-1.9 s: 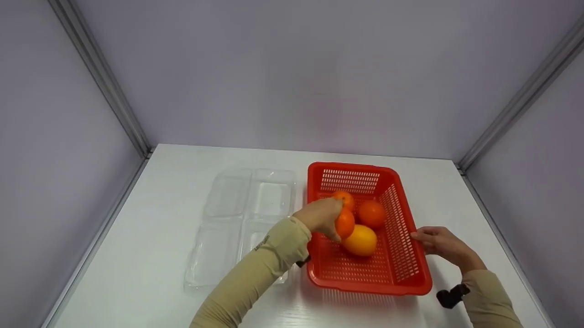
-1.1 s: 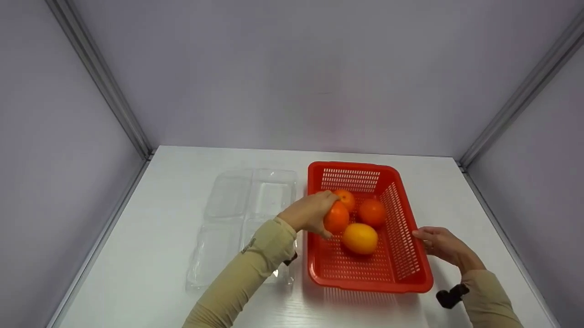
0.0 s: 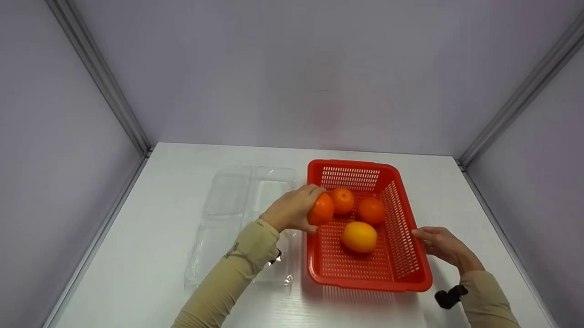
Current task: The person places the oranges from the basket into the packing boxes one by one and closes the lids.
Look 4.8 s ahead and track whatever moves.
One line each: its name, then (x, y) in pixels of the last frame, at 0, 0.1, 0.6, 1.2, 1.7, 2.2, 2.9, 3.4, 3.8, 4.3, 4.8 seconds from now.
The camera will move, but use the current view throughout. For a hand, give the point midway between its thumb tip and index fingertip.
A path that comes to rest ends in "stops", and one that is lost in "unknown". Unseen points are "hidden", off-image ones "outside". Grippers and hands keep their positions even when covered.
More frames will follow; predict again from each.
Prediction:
orange: (319, 209) (318, 209) (315, 207) (309, 208) (307, 207) (302, 209) (297, 212) (295, 215) (293, 218) (292, 221) (289, 225)
left hand: (323, 209) (322, 209) (318, 207) (312, 207) (309, 206) (304, 207) (300, 211) (298, 213) (296, 216) (295, 220) (291, 224)

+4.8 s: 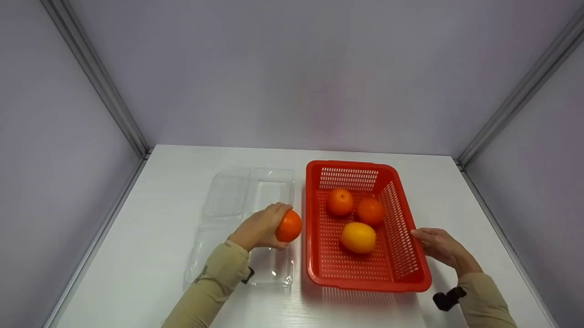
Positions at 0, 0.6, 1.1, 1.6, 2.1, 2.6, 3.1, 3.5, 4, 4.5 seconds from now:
orange: (287, 226) (283, 229) (281, 231) (279, 234) (278, 236) (277, 238) stops
left hand: (290, 225) (286, 228) (284, 231) (283, 233) (280, 234) (280, 237) stops

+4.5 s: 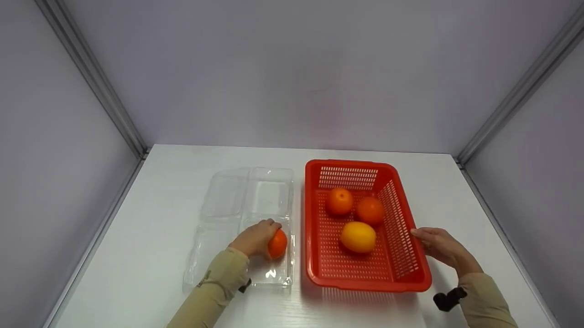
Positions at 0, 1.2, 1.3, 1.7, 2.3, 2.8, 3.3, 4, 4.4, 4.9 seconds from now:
left hand: (279, 240) (281, 233) (282, 232) (283, 230) (285, 226) (289, 221) (292, 222) (299, 220) (302, 218) (308, 219)

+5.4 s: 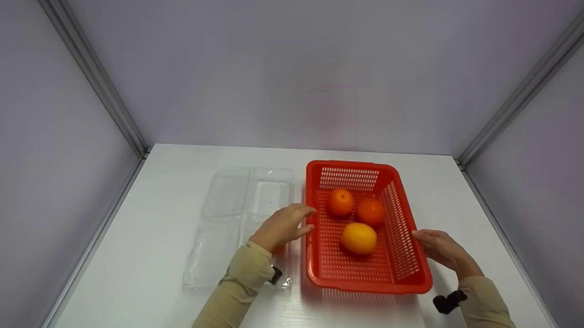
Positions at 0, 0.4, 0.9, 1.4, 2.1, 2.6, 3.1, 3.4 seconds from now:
left hand: (315, 217) (321, 215) (326, 216) (331, 214) (341, 221) (350, 221) (353, 221) (357, 220)

